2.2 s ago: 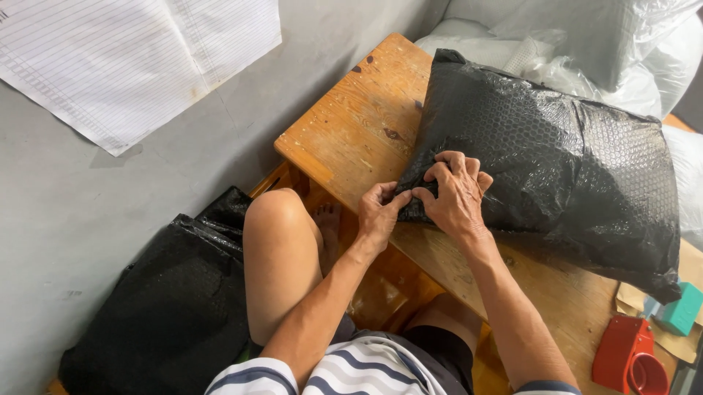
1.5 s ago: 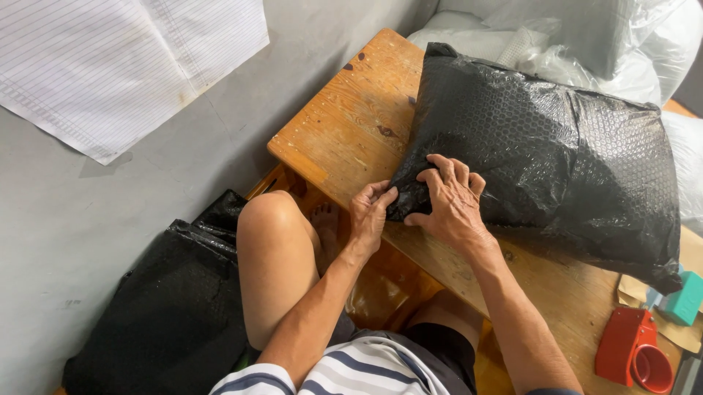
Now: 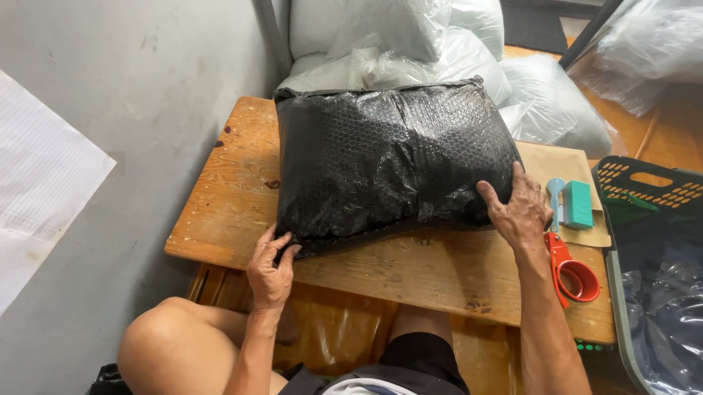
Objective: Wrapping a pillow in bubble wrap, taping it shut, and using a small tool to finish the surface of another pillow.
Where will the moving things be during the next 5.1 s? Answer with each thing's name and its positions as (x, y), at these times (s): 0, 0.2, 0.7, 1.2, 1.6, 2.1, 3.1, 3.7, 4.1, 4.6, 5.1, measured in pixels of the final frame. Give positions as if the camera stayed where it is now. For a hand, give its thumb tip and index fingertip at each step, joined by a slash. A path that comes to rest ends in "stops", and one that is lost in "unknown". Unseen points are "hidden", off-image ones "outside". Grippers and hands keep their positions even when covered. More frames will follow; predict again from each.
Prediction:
black bubble-wrapped pillow: (395, 162) (385, 179) (391, 163) (403, 109) (382, 180) (377, 176) (384, 178) (385, 178) (381, 177) (382, 178) (377, 172)
left hand: (297, 245)/(290, 234) (265, 248)/(251, 245) (266, 104)/(270, 113) (198, 89)/(248, 80) (274, 193)/(265, 142) (309, 267)/(325, 195) (292, 248)/(290, 196) (285, 243)/(284, 225) (309, 247)/(287, 224) (362, 154)/(354, 115) (367, 153)/(361, 116)
right hand: (481, 184)/(515, 165) (485, 221)/(517, 204) (518, 114)/(491, 148) (567, 130)/(563, 139) (506, 205)/(506, 175) (439, 222)/(467, 172) (442, 225)/(469, 175) (442, 222)/(469, 173) (443, 212)/(465, 170) (421, 162)/(444, 129) (360, 150)/(378, 118)

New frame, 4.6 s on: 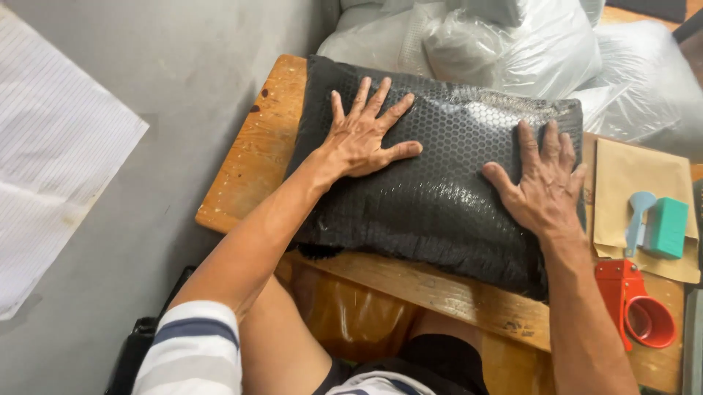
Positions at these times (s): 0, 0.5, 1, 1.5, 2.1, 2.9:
black bubble-wrapped pillow: (436, 176) (431, 168) (430, 176) (425, 177) (411, 177) (415, 179)
right hand: (488, 163)/(522, 121) (415, 140)/(441, 99) (517, 130)/(538, 112) (516, 172)/(565, 145) (510, 193)/(566, 169) (520, 194)/(552, 170)

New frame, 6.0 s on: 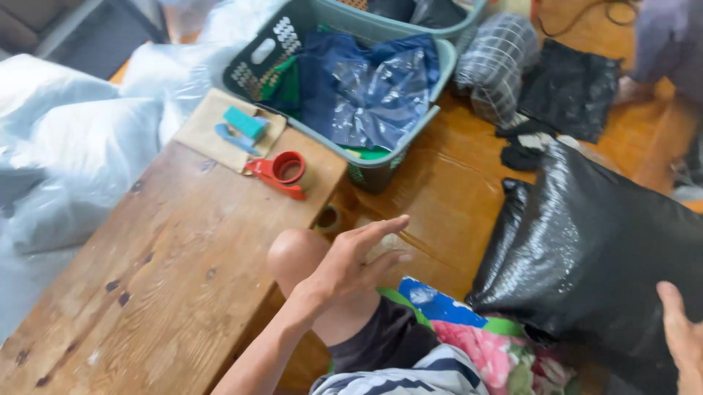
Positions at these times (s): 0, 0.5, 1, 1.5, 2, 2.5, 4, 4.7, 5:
white pillow in clear plastic bag: hidden outside outside outside outside outside outside (64, 303) (89, 293)
small teal brush: (245, 124) (245, 124) (245, 124) (245, 124) (245, 124) (245, 124) (245, 124) (271, 85) (223, 70)
left hand: (399, 258)/(402, 219) (137, 294)/(116, 284) (101, 267)/(89, 280) (121, 265)/(118, 272) (129, 263)/(130, 268) (127, 262)/(127, 268) outside (25, 374)/(52, 393) (13, 392)/outside

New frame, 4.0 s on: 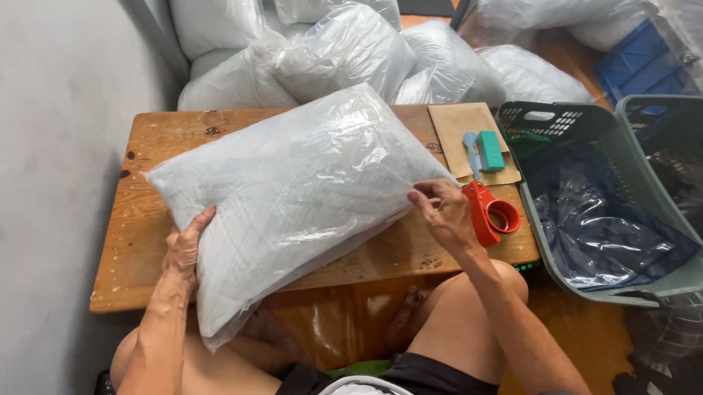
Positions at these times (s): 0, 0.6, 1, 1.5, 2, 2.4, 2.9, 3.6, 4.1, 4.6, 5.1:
white pillow in clear plastic bag: (302, 195) (328, 173) (320, 173) (315, 168) (300, 167) (298, 167) (283, 179) (286, 186) (275, 181) (265, 176) (246, 180)
small teal brush: (490, 150) (490, 144) (494, 116) (360, 162) (422, 161) (307, 222) (412, 123) (373, 105) (201, 180) (208, 183) (237, 163)
left hand: (218, 206)/(196, 218) (248, 181)/(218, 197) (221, 180)/(176, 186) (266, 153)/(262, 138) (256, 168)/(231, 137) (223, 155)/(181, 155) (239, 195)/(187, 191) (223, 191)/(197, 215) (207, 206)/(195, 202) (258, 221)/(209, 211) (268, 229)/(212, 213)
right hand: (409, 194)/(414, 188) (482, 155)/(503, 154) (485, 135)/(498, 116) (359, 190)/(364, 157) (413, 184)/(437, 165) (323, 250)/(329, 219) (413, 144)/(420, 125) (380, 128)/(386, 106) (246, 197)/(227, 168) (256, 191)/(240, 169) (275, 168)/(263, 145)

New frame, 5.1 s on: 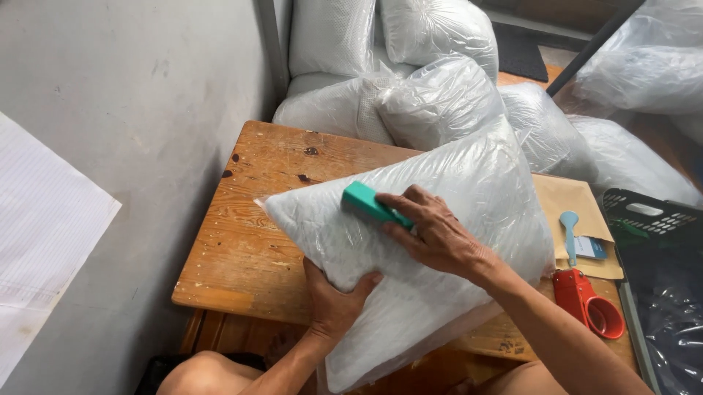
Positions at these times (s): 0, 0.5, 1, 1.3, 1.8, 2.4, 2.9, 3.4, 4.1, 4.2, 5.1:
white pillow in clear plastic bag: (417, 241) (417, 240) (415, 245) (418, 240) (412, 235) (425, 235) (428, 237) (426, 234) (422, 227) (420, 230) (426, 226)
small teal brush: (371, 204) (407, 157) (480, 135) (397, 223) (531, 174) (435, 283) (384, 324) (501, 247) (462, 276) (504, 250) (324, 366)
left hand: (379, 273)/(322, 241) (386, 283)/(324, 240) (378, 277)/(324, 242) (331, 248)/(318, 235) (344, 231)/(316, 231) (340, 221)/(280, 202) (383, 233)/(379, 205) (384, 220)/(376, 195) (368, 216)/(373, 195) (363, 215)/(374, 197) (326, 211)/(355, 194)
right hand: (396, 212)/(386, 186) (401, 158)/(418, 164) (482, 153)/(501, 125) (408, 256)/(412, 222) (523, 197)/(536, 172) (454, 311)/(461, 273) (408, 338)/(408, 304) (492, 264)/(516, 244) (458, 304)/(487, 272) (482, 273)/(513, 246) (354, 369)/(328, 351)

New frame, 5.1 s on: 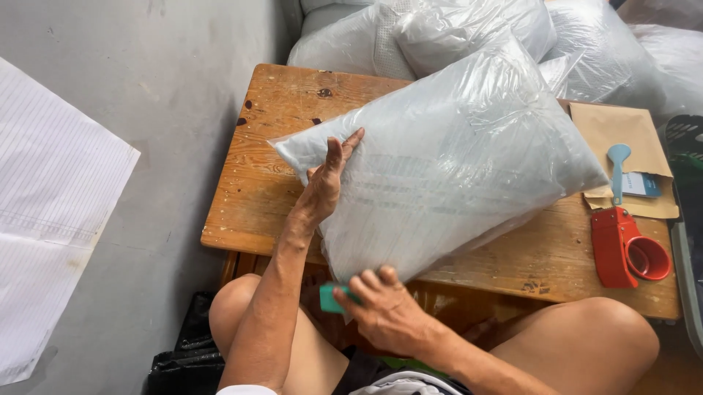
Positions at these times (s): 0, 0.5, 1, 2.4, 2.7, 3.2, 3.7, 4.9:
white pillow in clear plastic bag: (439, 159) (431, 166) (438, 157) (446, 164) (450, 164) (454, 161) (448, 161) (453, 157)
small teal brush: (336, 298) (607, 170) (434, 237) (447, 206) (402, 280) (423, 218) (329, 131) (358, 201)
left hand: (326, 142)/(365, 129) (392, 180)/(366, 136) (406, 175)/(370, 138) (356, 155)/(368, 141) (393, 210)/(393, 166) (428, 235)/(431, 191) (333, 141)/(324, 127) (364, 220)/(345, 187)
right hand: (366, 302)/(339, 285) (571, 188)/(610, 170) (446, 253)/(436, 222) (457, 236)/(453, 202) (420, 302)/(415, 263) (444, 190)/(450, 164) (456, 152)/(463, 116) (461, 156)/(469, 118)

